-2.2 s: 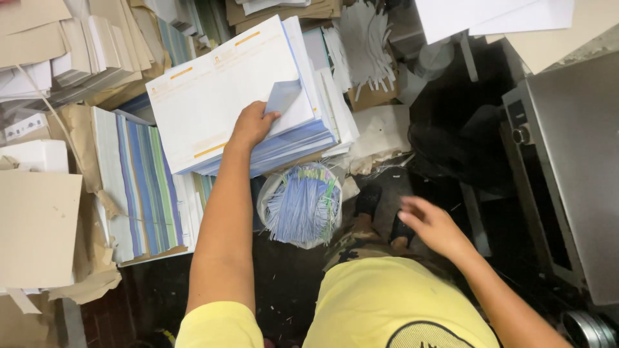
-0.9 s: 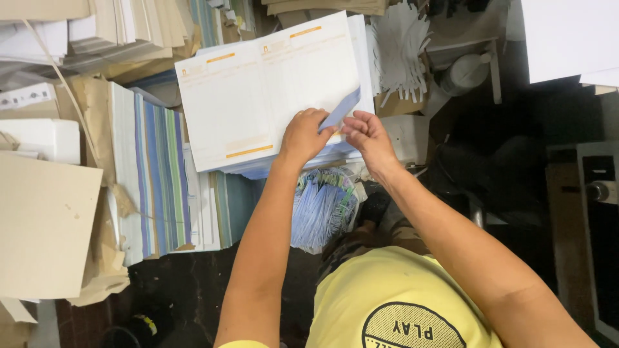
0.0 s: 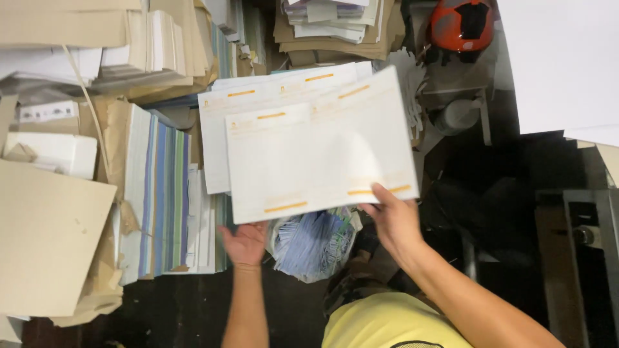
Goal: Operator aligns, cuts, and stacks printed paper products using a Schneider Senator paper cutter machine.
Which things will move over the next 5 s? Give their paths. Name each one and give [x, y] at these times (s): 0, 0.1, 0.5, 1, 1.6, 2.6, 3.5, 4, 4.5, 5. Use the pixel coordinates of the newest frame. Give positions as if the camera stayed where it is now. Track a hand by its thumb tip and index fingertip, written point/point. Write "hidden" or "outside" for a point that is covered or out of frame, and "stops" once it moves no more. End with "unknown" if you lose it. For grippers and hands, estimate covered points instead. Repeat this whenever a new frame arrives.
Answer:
stack of white forms with orange bars: [319, 152] [335, 164] [387, 221] outside outside outside outside outside outside hidden
left hand: [220, 222]/[254, 205] [218, 215]/[256, 204] [288, 224]/[291, 201] [562, 289]/[555, 256] outside outside/[616, 307] [509, 285]/[497, 267] [480, 310]/[469, 288] [414, 268]/[405, 249] [341, 225]/[333, 210]
right hand: [376, 185]/[375, 175] [396, 200]/[395, 187] [480, 294]/[481, 272] outside outside unknown

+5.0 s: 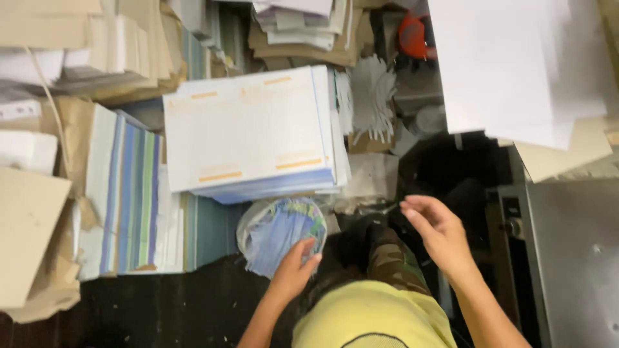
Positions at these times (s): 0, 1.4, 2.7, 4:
blank white sheet: hidden outside outside [600, 257]
left hand: [319, 257]/[312, 241] [285, 29]/[291, 45] [288, 19]/[292, 22] [428, 168]/[435, 160]
right hand: [410, 211]/[407, 199] [332, 37]/[333, 38] [357, 65]/[359, 58] outside

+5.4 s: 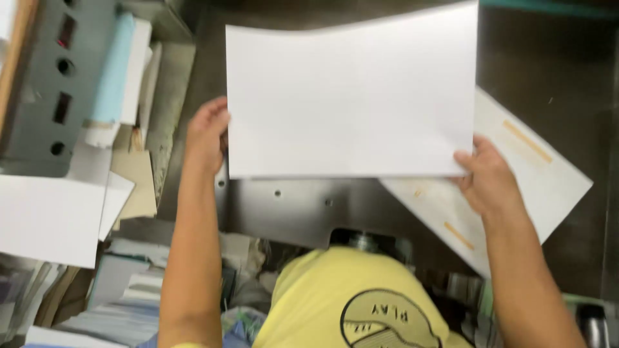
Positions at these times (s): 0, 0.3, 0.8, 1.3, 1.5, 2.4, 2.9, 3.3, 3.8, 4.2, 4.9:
blank white sheet: [352, 100] [359, 92] [364, 81] [352, 72] [347, 68] [299, 69] [303, 46] [328, 8] outside outside outside
left hand: [228, 120]/[229, 108] [228, 125]/[227, 116] [216, 133]/[213, 124] [217, 127]/[221, 120] [228, 124]/[231, 118] [306, 71]/[290, 61] [342, 70]/[325, 45] [318, 28]/[324, 6] outside [272, 69]/[264, 51] [258, 170]/[248, 155]
right hand: [459, 154]/[455, 136] [446, 139]/[443, 126] [445, 126]/[442, 114] [466, 103]/[429, 109] [470, 103]/[429, 110] [319, 205]/[311, 192] [398, 211]/[390, 193] [398, 216]/[395, 198] [405, 228]/[403, 213] [397, 262]/[394, 246] [394, 268]/[417, 254]

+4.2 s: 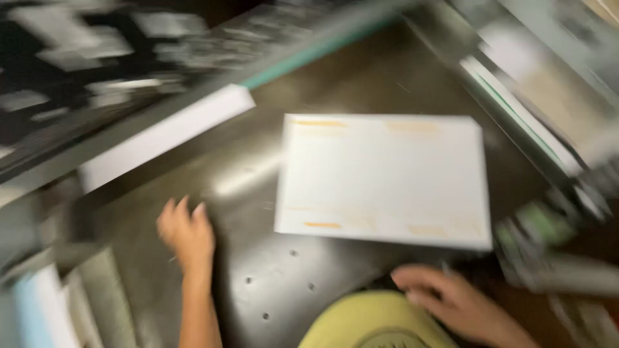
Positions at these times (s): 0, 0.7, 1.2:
left hand: [200, 207]/[186, 198] [245, 297]/[229, 289] [239, 294]/[222, 288]
right hand: [412, 293]/[401, 276] [423, 285]/[432, 256] [415, 291]/[423, 260]

